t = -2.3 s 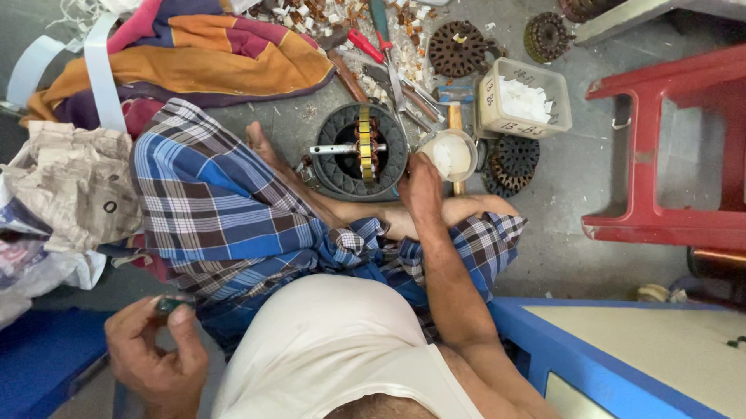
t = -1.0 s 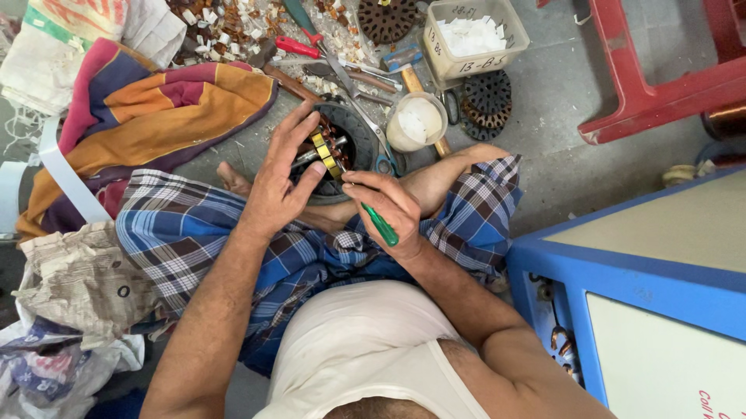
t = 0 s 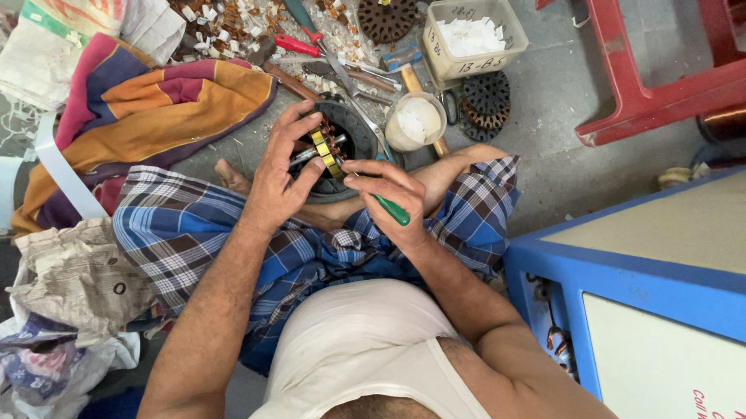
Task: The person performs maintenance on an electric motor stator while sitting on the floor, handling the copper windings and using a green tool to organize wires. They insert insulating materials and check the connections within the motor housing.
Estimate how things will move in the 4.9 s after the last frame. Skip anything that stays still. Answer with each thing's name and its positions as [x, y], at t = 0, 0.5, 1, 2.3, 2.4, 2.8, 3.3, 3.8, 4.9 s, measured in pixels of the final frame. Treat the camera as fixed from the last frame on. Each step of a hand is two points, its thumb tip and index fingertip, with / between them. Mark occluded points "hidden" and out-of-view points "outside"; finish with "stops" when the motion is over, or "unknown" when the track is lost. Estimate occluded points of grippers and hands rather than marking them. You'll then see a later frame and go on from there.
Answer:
green-handled screwdriver: [380, 200] [383, 185] [410, 179] hidden hidden hidden hidden hidden hidden
left hand: [322, 164]/[319, 120] [319, 163]/[318, 122] [321, 170]/[317, 115] [293, 159]/[270, 112] [283, 155]/[262, 113] [259, 149]/[239, 117] [257, 149]/[243, 126] [275, 146]/[280, 140] [261, 143]/[263, 132]
right hand: [355, 185]/[347, 179] [360, 176]/[347, 175] [373, 176]/[375, 167] [378, 160]/[380, 154] [377, 160]/[378, 144] [370, 152]/[373, 145] [367, 150]/[369, 144] [363, 159]/[367, 145] [346, 167]/[352, 147]

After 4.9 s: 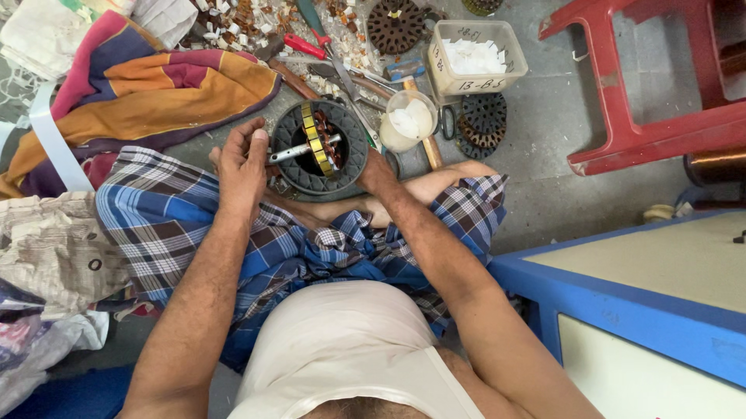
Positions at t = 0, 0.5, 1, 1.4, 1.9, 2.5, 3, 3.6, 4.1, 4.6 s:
motor stator with yellow rim, copper windings and shaft: [315, 141] [315, 141] [315, 141] [315, 141] [315, 141] [315, 141] [315, 141] [315, 141] [315, 141] [332, 141]
small white insulation paper piece: hidden [376, 182] [352, 211] [351, 214] [357, 217] [355, 213] [353, 219] [354, 217] [355, 208] [356, 156]
left hand: [261, 134]/[264, 124] [333, 206]/[331, 185] [344, 218]/[347, 206] [345, 222]/[347, 209] [348, 224]/[348, 211] [350, 227]/[351, 211] [348, 228]/[350, 217] [347, 225]/[348, 213] [345, 218]/[346, 205] [324, 161]/[323, 126]
right hand: [341, 168]/[349, 149] [383, 186]/[387, 174] [359, 215]/[356, 204] [358, 219]/[358, 211] [365, 222]/[363, 206] [363, 214]/[360, 198] [360, 221]/[363, 209] [362, 223]/[359, 207] [361, 214]/[361, 200] [361, 165]/[362, 149]

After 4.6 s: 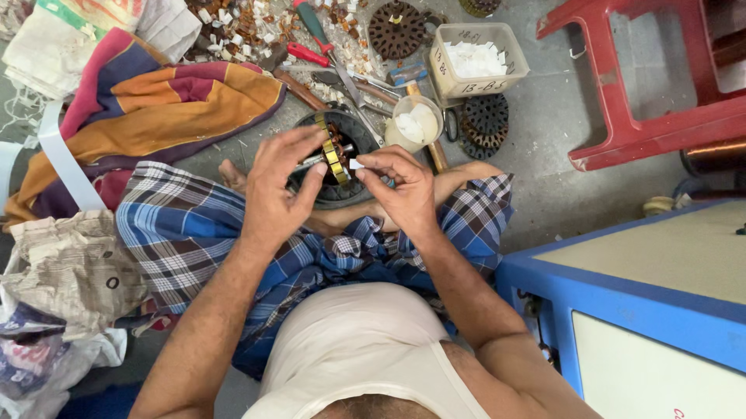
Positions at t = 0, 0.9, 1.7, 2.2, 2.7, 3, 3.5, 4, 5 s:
left hand: [325, 172]/[323, 138] [335, 171]/[326, 121] [329, 166]/[326, 125] [331, 169]/[327, 128] [332, 168]/[327, 129] [327, 166]/[316, 127] [330, 177]/[323, 159] stops
right hand: [361, 173]/[362, 157] [353, 170]/[357, 160] [354, 171]/[351, 157] [356, 171]/[356, 159] [357, 168]/[351, 158] [350, 166]/[344, 152] [347, 167]/[343, 158] [354, 163]/[351, 157] [346, 162]/[345, 153]

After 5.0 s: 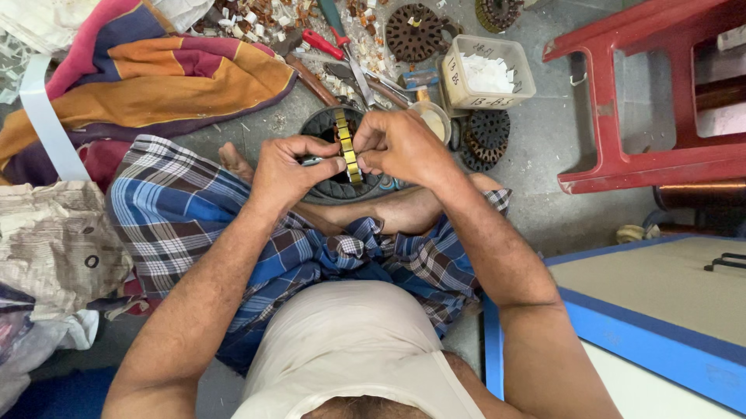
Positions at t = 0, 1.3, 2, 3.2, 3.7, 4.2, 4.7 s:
left hand: [341, 164]/[337, 151] [362, 192]/[342, 98] [347, 183]/[353, 117] [335, 155]/[346, 119] [336, 157]/[346, 118] [344, 176]/[349, 117] [342, 171]/[348, 115]
right hand: [360, 157]/[361, 148] [400, 166]/[404, 162] [415, 132]/[415, 124] [355, 148]/[354, 150] [357, 149]/[352, 148] [361, 165]/[359, 156] [362, 160]/[359, 153]

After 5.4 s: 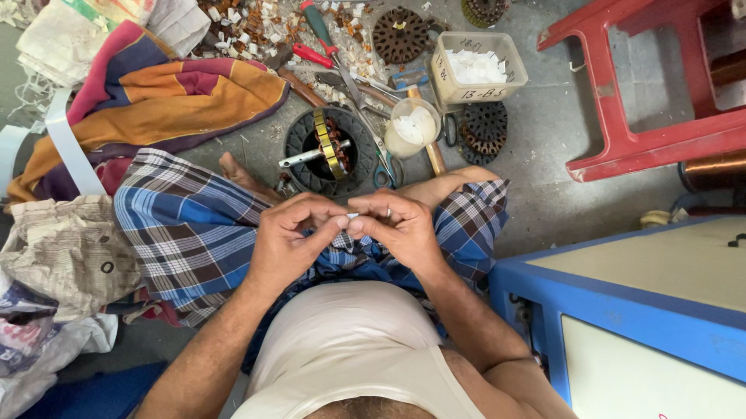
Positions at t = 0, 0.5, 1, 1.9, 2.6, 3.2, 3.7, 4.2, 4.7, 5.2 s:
motor stator with yellow rim, copper windings and shaft: [328, 145] [328, 145] [328, 145] [328, 145] [328, 145] [328, 145] [328, 145] [338, 156] stops
small white insulation paper piece: [352, 215] [353, 223] [359, 230] [360, 229] [356, 233] [354, 220] [366, 181] [355, 160] [347, 161] [348, 161]
left hand: [343, 221]/[344, 213] [347, 227]/[349, 220] [352, 237]/[353, 225] [353, 238]/[356, 229] [348, 241]/[350, 231] [346, 230]/[346, 221] [335, 195]/[333, 171] [333, 171]/[329, 121] stops
right hand: [358, 222]/[354, 204] [360, 226]/[359, 217] [365, 235]/[362, 218] [365, 231]/[368, 222] [364, 241]/[361, 226] [360, 227]/[359, 216] [369, 190]/[369, 175] [357, 170]/[361, 157] [355, 173]/[353, 162] [355, 171]/[353, 158]

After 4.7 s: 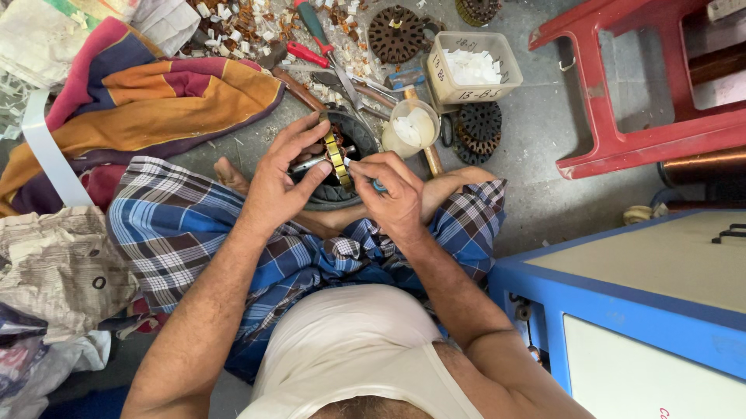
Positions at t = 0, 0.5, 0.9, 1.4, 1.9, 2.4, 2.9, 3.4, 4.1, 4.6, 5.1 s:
left hand: [330, 167]/[328, 124] [331, 167]/[328, 126] [331, 168]/[328, 129] [328, 167]/[318, 141] [328, 175]/[322, 161] [329, 175]/[323, 163] [328, 170]/[322, 163] [325, 166]/[314, 160] [341, 200]/[321, 109] [330, 203]/[326, 127] [326, 177]/[328, 123]
right hand: [355, 173]/[354, 163] [355, 171]/[353, 158] [355, 171]/[352, 157] [354, 166]/[347, 152] [353, 167]/[347, 154] [351, 163]/[346, 158] [351, 165]/[349, 159] [341, 163]/[336, 127] [379, 180]/[375, 166] [376, 164]/[379, 147] [403, 157]/[412, 145]

